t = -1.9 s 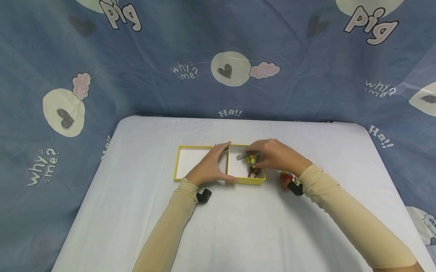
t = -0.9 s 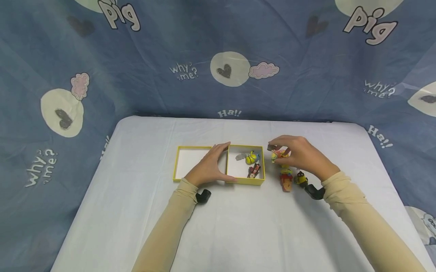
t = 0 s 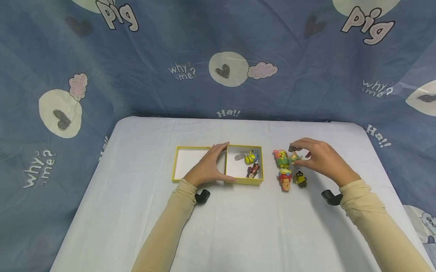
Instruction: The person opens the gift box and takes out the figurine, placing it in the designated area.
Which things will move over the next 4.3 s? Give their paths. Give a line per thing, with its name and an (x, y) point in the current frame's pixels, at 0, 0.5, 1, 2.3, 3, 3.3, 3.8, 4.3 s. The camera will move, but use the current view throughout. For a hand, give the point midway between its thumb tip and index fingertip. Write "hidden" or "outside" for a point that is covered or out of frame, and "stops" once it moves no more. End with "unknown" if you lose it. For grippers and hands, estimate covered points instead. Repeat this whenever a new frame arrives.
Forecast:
brown-haired figurine in yellow and green: (294, 154) (302, 157) (310, 160) stops
right hand: (285, 156) (294, 158) (301, 160) (304, 162) (304, 161) (302, 157) (284, 156) (262, 159)

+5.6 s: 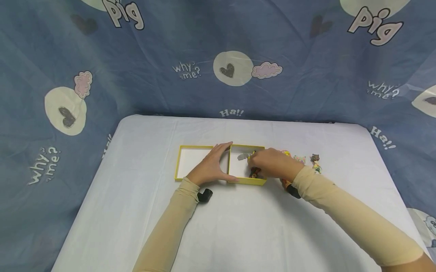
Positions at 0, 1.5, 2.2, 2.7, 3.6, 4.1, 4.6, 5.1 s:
black-haired girl figurine in kimono: (255, 173) (252, 172) (251, 168) (252, 166) (257, 162) (261, 161) (270, 161) (279, 162)
right hand: (248, 175) (246, 172) (246, 170) (246, 169) (251, 163) (255, 162) (265, 160) (274, 161)

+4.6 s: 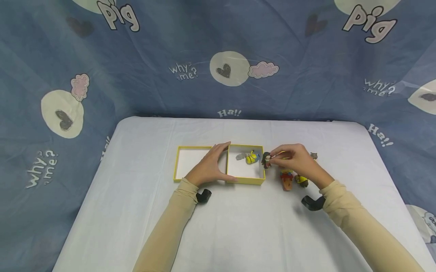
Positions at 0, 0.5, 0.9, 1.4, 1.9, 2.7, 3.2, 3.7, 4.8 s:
black-haired girl figurine in kimono: (267, 160) (276, 161) (284, 163) (294, 165) (305, 166) (315, 175) (316, 179) stops
right hand: (263, 159) (272, 160) (278, 162) (289, 162) (300, 164) (308, 173) (309, 177) (311, 178) (309, 171)

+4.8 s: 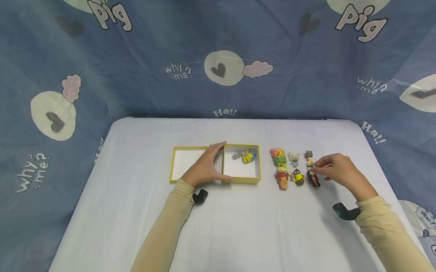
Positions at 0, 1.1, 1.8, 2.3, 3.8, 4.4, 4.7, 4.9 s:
right hand: (305, 170) (256, 156) (243, 160) (242, 161) (243, 158) stops

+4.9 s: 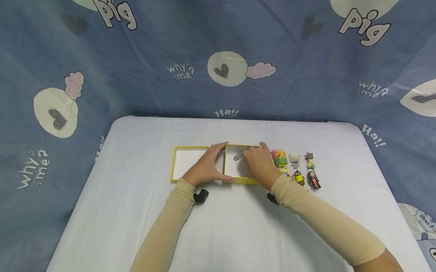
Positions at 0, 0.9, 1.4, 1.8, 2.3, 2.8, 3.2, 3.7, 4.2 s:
minion figurine in blue overalls: (246, 157) (247, 156) (250, 155) (256, 155) (268, 155) (282, 154) (297, 153) (308, 153) (317, 155)
right hand: (242, 157) (238, 156) (243, 154) (250, 152) (262, 151) (277, 150) (292, 150) (303, 150) (311, 153)

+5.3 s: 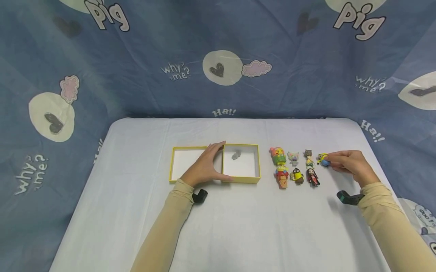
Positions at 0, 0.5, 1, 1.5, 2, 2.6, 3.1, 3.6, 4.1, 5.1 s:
right hand: (316, 157) (320, 156) (322, 155) (310, 150) (286, 150) (262, 150) (244, 156) (234, 159) (229, 157) (231, 161)

